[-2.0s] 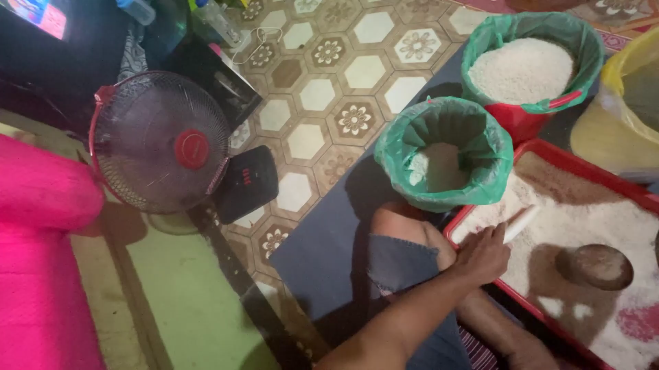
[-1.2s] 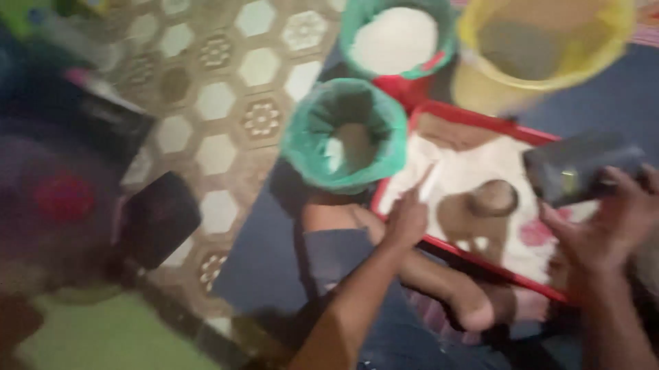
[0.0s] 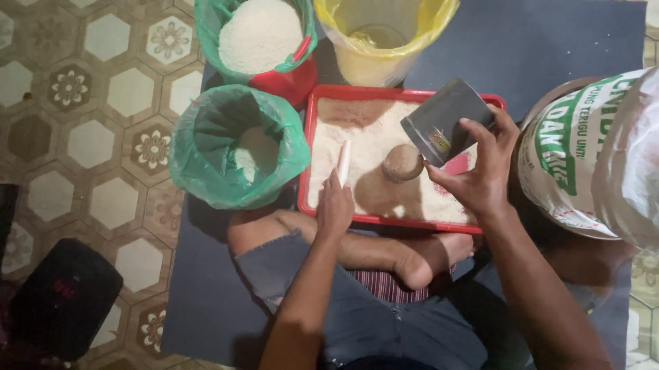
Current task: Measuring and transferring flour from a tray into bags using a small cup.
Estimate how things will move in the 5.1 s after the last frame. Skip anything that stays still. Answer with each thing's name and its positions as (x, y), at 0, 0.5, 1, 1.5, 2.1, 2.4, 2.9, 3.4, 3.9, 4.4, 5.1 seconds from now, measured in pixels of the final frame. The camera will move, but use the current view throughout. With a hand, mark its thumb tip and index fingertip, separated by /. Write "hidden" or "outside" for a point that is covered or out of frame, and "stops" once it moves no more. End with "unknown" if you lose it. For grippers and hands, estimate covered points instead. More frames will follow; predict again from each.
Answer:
large dark metal can: (447, 122) (450, 123) (448, 130) (469, 168) (481, 179) stops
white leveling stick: (343, 164) (345, 164) (347, 164) (381, 137) (424, 140) (425, 149) (426, 166) (428, 178) (427, 181) (417, 149) (352, 167)
left hand: (347, 187)/(336, 169) (346, 187)/(336, 171) (348, 185)/(339, 169) (367, 164)/(364, 144) (391, 157)/(400, 138) (392, 164)/(401, 147) (393, 180)/(403, 163) (389, 189)/(403, 173) (391, 190)/(404, 175) (384, 166)/(392, 148) (340, 187)/(335, 173)
right hand: (427, 161)/(462, 118) (429, 162)/(467, 121) (434, 170)/(456, 136) (473, 183)/(516, 161) (509, 192)/(495, 182) (513, 192)/(498, 180) (517, 189)/(501, 178) (517, 189)/(500, 178) (512, 190)/(496, 179) stops

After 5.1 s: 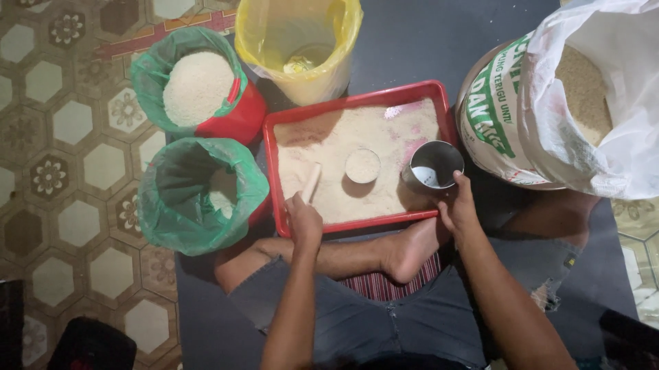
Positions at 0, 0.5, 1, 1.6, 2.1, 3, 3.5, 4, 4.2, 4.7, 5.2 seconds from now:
small steel cup: (361, 166) (361, 166) (361, 165) (288, 178) (198, 188) (202, 183) stops
white leveling stick: (310, 185) (373, 209) (366, 210) stops
left hand: (308, 206)/(301, 194) (363, 219)/(353, 196) (380, 182)/(346, 152) (316, 189)/(265, 163) (203, 180)/(155, 184) (183, 166)/(180, 173) (182, 164)/(182, 170) (176, 162)/(177, 167) (175, 163)/(177, 167) (170, 161)/(178, 169) (168, 164)/(182, 171)

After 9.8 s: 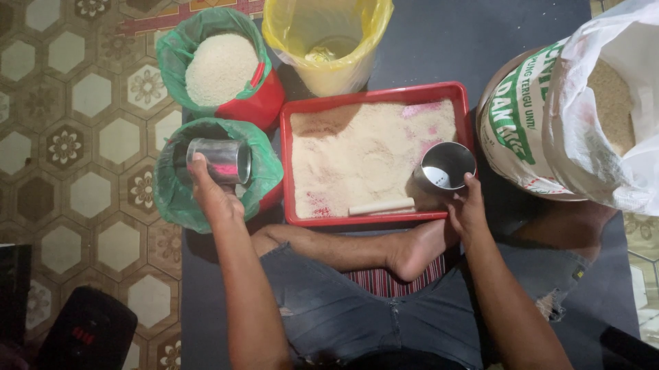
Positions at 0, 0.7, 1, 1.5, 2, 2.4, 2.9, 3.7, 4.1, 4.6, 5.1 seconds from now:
large dark metal can: (446, 169) (446, 169) (446, 169) (446, 169) (444, 167) (442, 164) (447, 156) (407, 157) (438, 160) (447, 145) (399, 147)
small steel cup: (219, 161) (220, 161) (221, 161) (221, 159) (236, 152) (325, 168) (349, 173) (366, 155) (358, 168) (340, 145) (355, 146)
left hand: (195, 149)/(196, 155) (194, 147)/(196, 152) (195, 147)/(200, 155) (195, 149)/(202, 154) (211, 139)/(217, 143) (312, 152)/(308, 160) (367, 189)/(327, 156) (383, 174)/(350, 148) (372, 176)/(341, 161) (355, 155)/(319, 142) (369, 160)/(337, 141)
right hand: (469, 173)/(461, 174) (469, 173)/(461, 171) (469, 173)/(461, 171) (469, 172)/(460, 172) (467, 171)/(460, 173) (463, 164)/(462, 164) (466, 158)/(474, 151) (388, 184)/(424, 151) (422, 182)/(461, 147) (423, 166)/(469, 136) (381, 174)/(416, 140)

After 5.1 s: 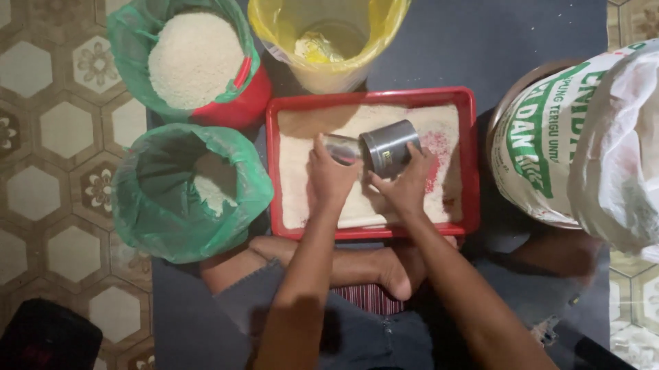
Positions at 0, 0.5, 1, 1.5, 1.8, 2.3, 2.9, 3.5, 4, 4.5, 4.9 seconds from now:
large dark metal can: (391, 148) (442, 175) (399, 175) (432, 166) (447, 169) (446, 164) (440, 156) (434, 153) (433, 154) (434, 152) (434, 147)
small steel cup: (343, 149) (301, 177) (347, 176) (372, 164) (363, 168) (377, 176) stops
white leveling stick: (361, 221) (361, 221) (361, 221) (361, 221) (361, 221) (361, 221) (376, 224) stops
left hand: (356, 162)/(321, 135) (322, 186)/(278, 163) (365, 186)/(323, 164) (397, 181)/(346, 153) (371, 183)/(370, 166) (380, 196)/(368, 168) (372, 226)/(367, 214) (374, 227)/(366, 216) (364, 225)/(364, 216) stops
right hand: (369, 176)/(411, 143) (412, 200)/(463, 175) (371, 199)/(418, 171) (437, 177)/(464, 168) (460, 182)/(451, 183) (440, 185)/(478, 161) (412, 191)/(488, 140) (408, 191)/(482, 136) stops

